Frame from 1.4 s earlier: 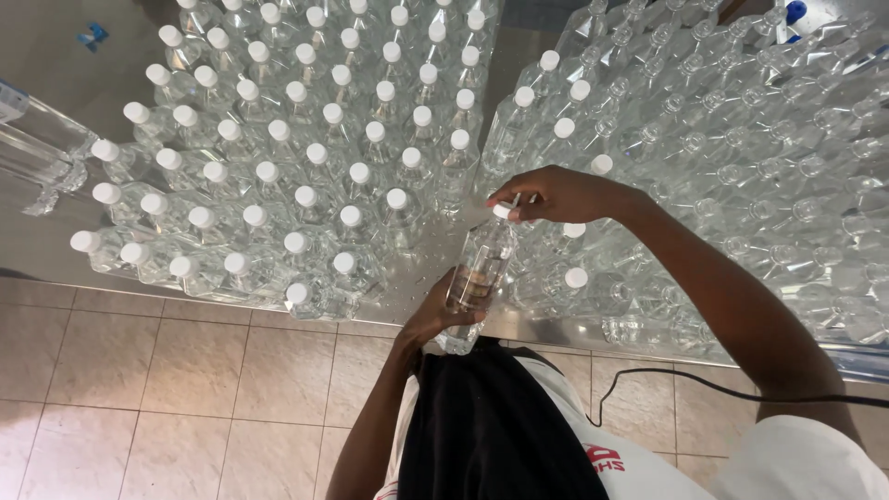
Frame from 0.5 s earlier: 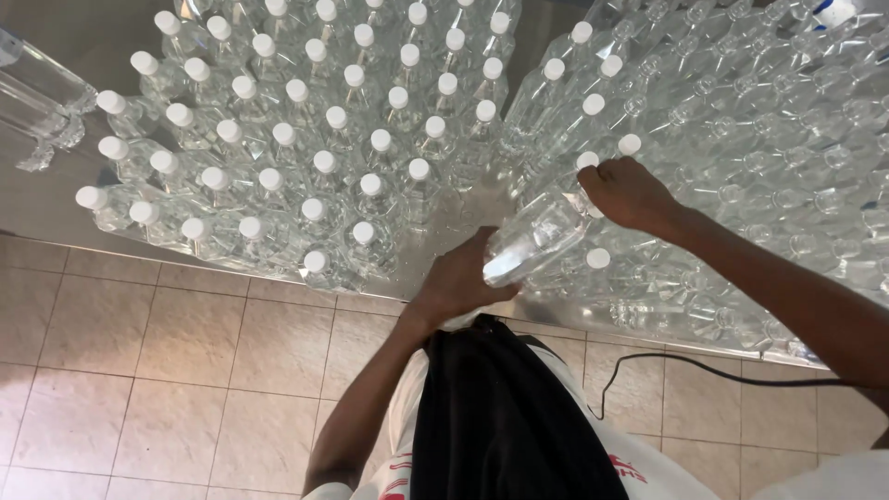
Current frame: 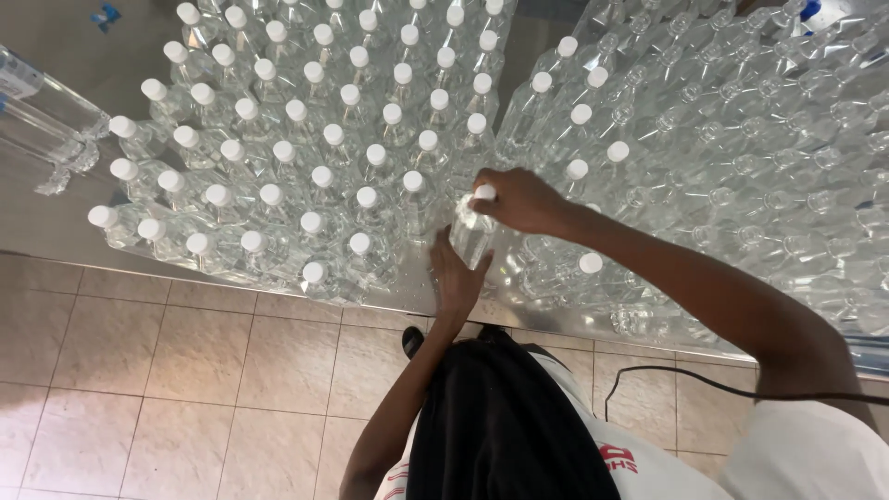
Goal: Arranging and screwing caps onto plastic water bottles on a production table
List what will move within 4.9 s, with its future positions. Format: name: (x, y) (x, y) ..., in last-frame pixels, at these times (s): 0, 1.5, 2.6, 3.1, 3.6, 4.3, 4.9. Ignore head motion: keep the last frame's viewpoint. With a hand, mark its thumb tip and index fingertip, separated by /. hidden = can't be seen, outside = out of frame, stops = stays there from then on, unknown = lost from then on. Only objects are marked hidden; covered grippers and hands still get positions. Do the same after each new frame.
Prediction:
clear water bottle with white cap: (472, 231) (458, 201) stops
clear water bottle with white cap: (522, 122) (516, 240) (504, 256) (508, 276) (474, 267) (409, 254) (409, 254)
clear water bottle with white cap: (554, 187) (554, 187) (554, 187) (554, 187) (554, 187) (539, 199) (525, 210)
left hand: (491, 253)/(450, 227) (532, 249)/(515, 234) (506, 298)/(497, 236) (498, 320)/(505, 263) (493, 290)/(454, 245) (426, 282)/(429, 270) (525, 256)/(492, 193)
right hand: (475, 208)/(475, 196) (555, 147)/(566, 118) (550, 208)/(558, 199) (575, 204)/(598, 238) (497, 228)/(502, 222) (525, 183)/(538, 161) (532, 212)/(538, 189)

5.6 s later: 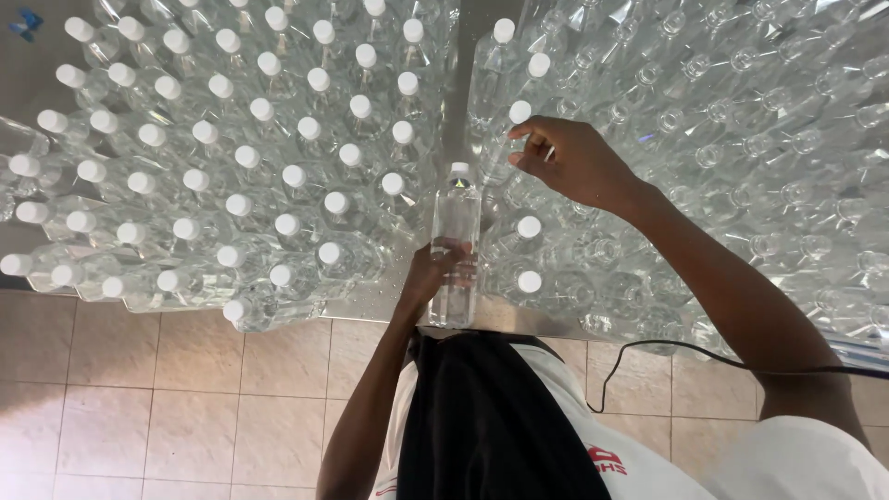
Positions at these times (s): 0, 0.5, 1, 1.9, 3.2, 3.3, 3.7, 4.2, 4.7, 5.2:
clear water bottle with white cap: (454, 247) (463, 247) (455, 298) (423, 280) (387, 252) stops
clear water bottle with white cap: (504, 146) (504, 146) (504, 146) (504, 146) (465, 214) (471, 213) (462, 236) (466, 229) (472, 252) (473, 293)
left hand: (469, 245)/(465, 245) (482, 264)/(459, 239) (461, 323)/(467, 276) (460, 290)/(408, 260) (490, 249)/(440, 186) (495, 254)/(452, 190) (486, 236)/(466, 229) (481, 241)/(469, 223) (478, 278)/(472, 236) (490, 330)/(484, 260)
right hand: (516, 160)/(512, 137) (500, 174)/(475, 171) (493, 242)/(494, 211) (432, 248)/(438, 235) (481, 204)/(484, 173) (486, 185)/(483, 151) (518, 125)/(517, 105) (503, 152)/(481, 133) (511, 183)/(509, 170) (536, 201)/(577, 225)

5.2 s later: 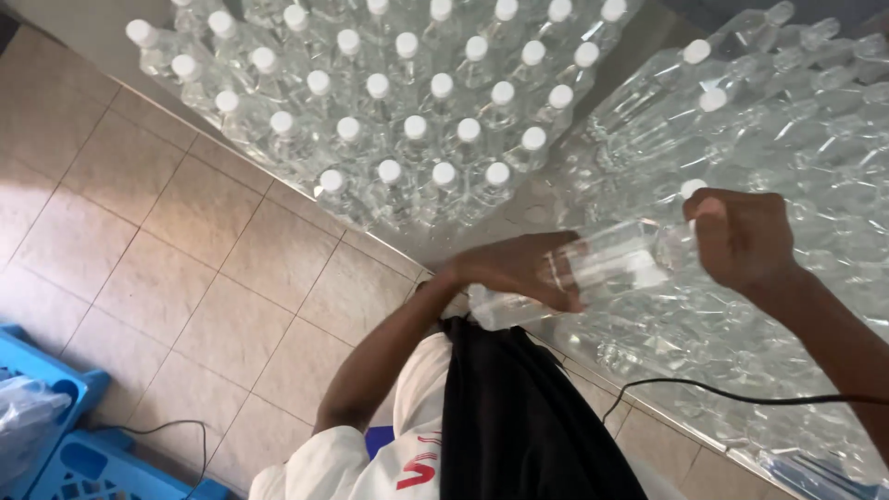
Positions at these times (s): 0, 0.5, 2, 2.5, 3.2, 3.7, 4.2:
clear water bottle with white cap: (590, 267) (515, 256) (422, 231) stops
clear water bottle with white cap: (642, 94) (642, 94) (627, 107) (635, 182) (585, 199) (590, 220) (580, 262)
left hand: (577, 310)/(584, 248) (524, 285)/(496, 233) (548, 242)/(553, 221) (643, 208)/(628, 170) (606, 205)/(598, 183) (581, 252)/(593, 189) (562, 291)/(609, 240)
right hand: (710, 210)/(726, 253) (551, 240)/(560, 223) (639, 89)/(662, 74) (732, 85)/(730, 74) (684, 127)/(683, 95) (691, 163)/(689, 162) (713, 235)/(688, 211)

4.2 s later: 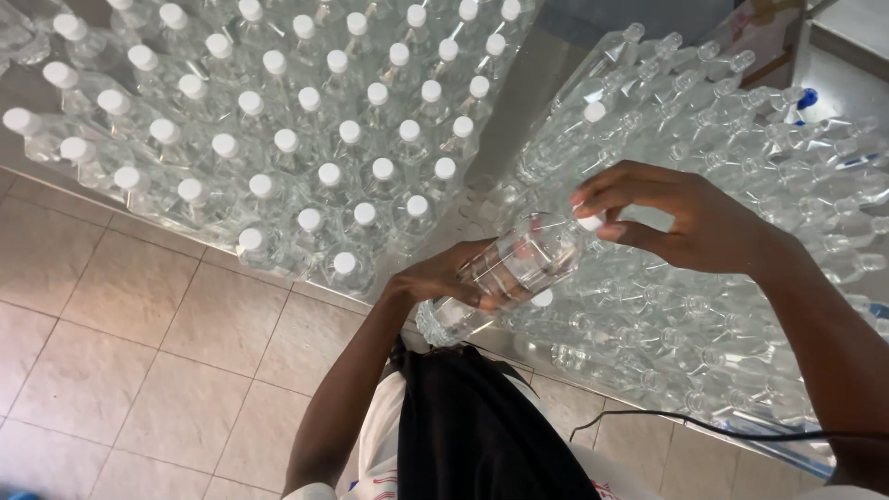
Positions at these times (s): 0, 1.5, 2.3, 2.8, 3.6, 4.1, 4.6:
clear water bottle with white cap: (503, 276) (410, 275) (395, 267) stops
clear water bottle with white cap: (521, 307) hidden (498, 314) (475, 261) (490, 264) (506, 326) (537, 230)
left hand: (492, 307)/(528, 250) (414, 302)/(411, 299) (500, 350)/(496, 274) (489, 260)/(490, 256) (493, 284)/(488, 247) (477, 344)/(529, 329) (534, 264)/(508, 203)
right hand: (603, 232)/(579, 214) (404, 267)/(412, 249) (505, 326)/(515, 301) (552, 173)/(553, 147) (540, 198)/(531, 192) (584, 300)/(589, 283) (600, 200)/(598, 180)

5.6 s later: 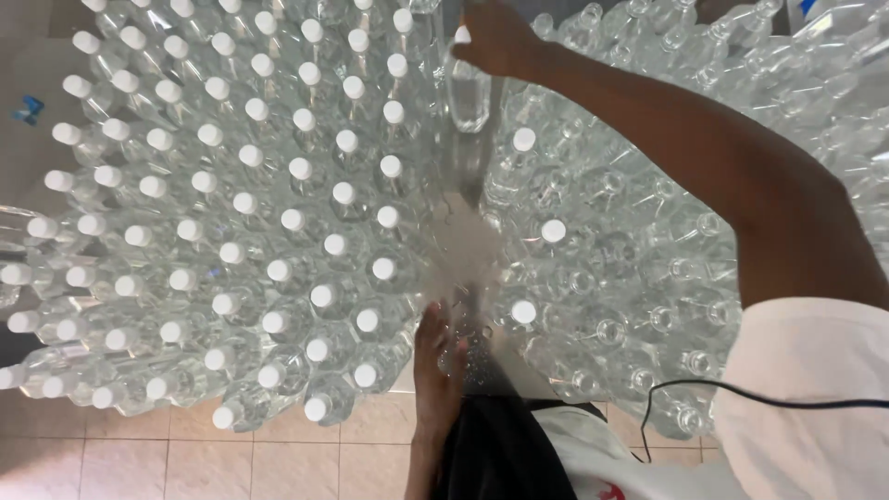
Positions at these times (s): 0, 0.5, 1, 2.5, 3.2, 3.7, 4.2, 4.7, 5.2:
clear water bottle with white cap: (469, 86) hidden hidden (412, 113) (412, 113) (412, 113) hidden hidden hidden
clear water bottle with white cap: (510, 319) (510, 319) (510, 319) (462, 315) (457, 363) (470, 462) (499, 324) (425, 242) (441, 59)
left hand: (463, 344)/(434, 308) (502, 382)/(503, 362) (499, 351)/(462, 306) (478, 310)/(477, 305) (475, 370)/(471, 328) (454, 453)/(515, 438) (512, 339)/(460, 295) (497, 299)/(422, 250) (468, 352)/(440, 318)

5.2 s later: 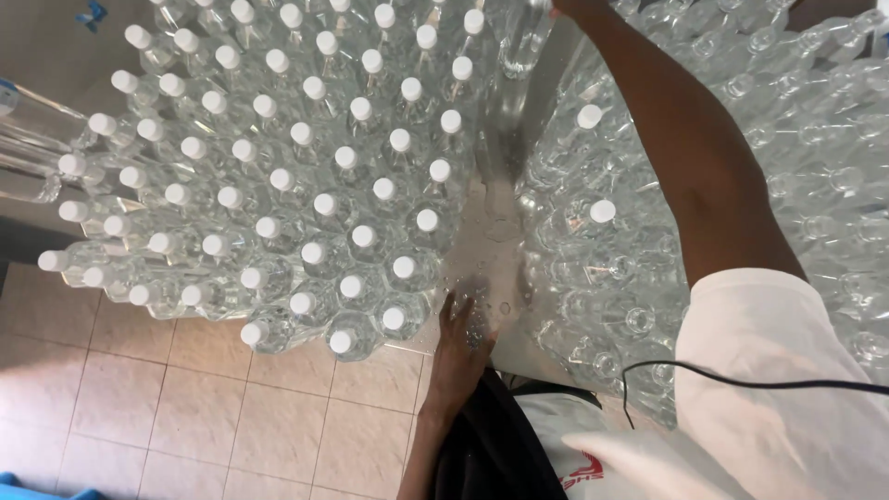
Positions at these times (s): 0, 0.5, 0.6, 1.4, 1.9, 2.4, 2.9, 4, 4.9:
clear water bottle with white cap: (560, 153) (560, 153) (560, 153) (525, 268) (511, 298) (514, 302) (516, 346) (529, 243) (508, 62)
left hand: (494, 335)/(470, 297) (500, 338)/(487, 303) (506, 343)/(493, 307) (545, 323)/(519, 252) (525, 297)/(521, 287) (533, 327)/(519, 284) (508, 379)/(525, 333) (554, 290)/(490, 228) (486, 337)/(464, 299)

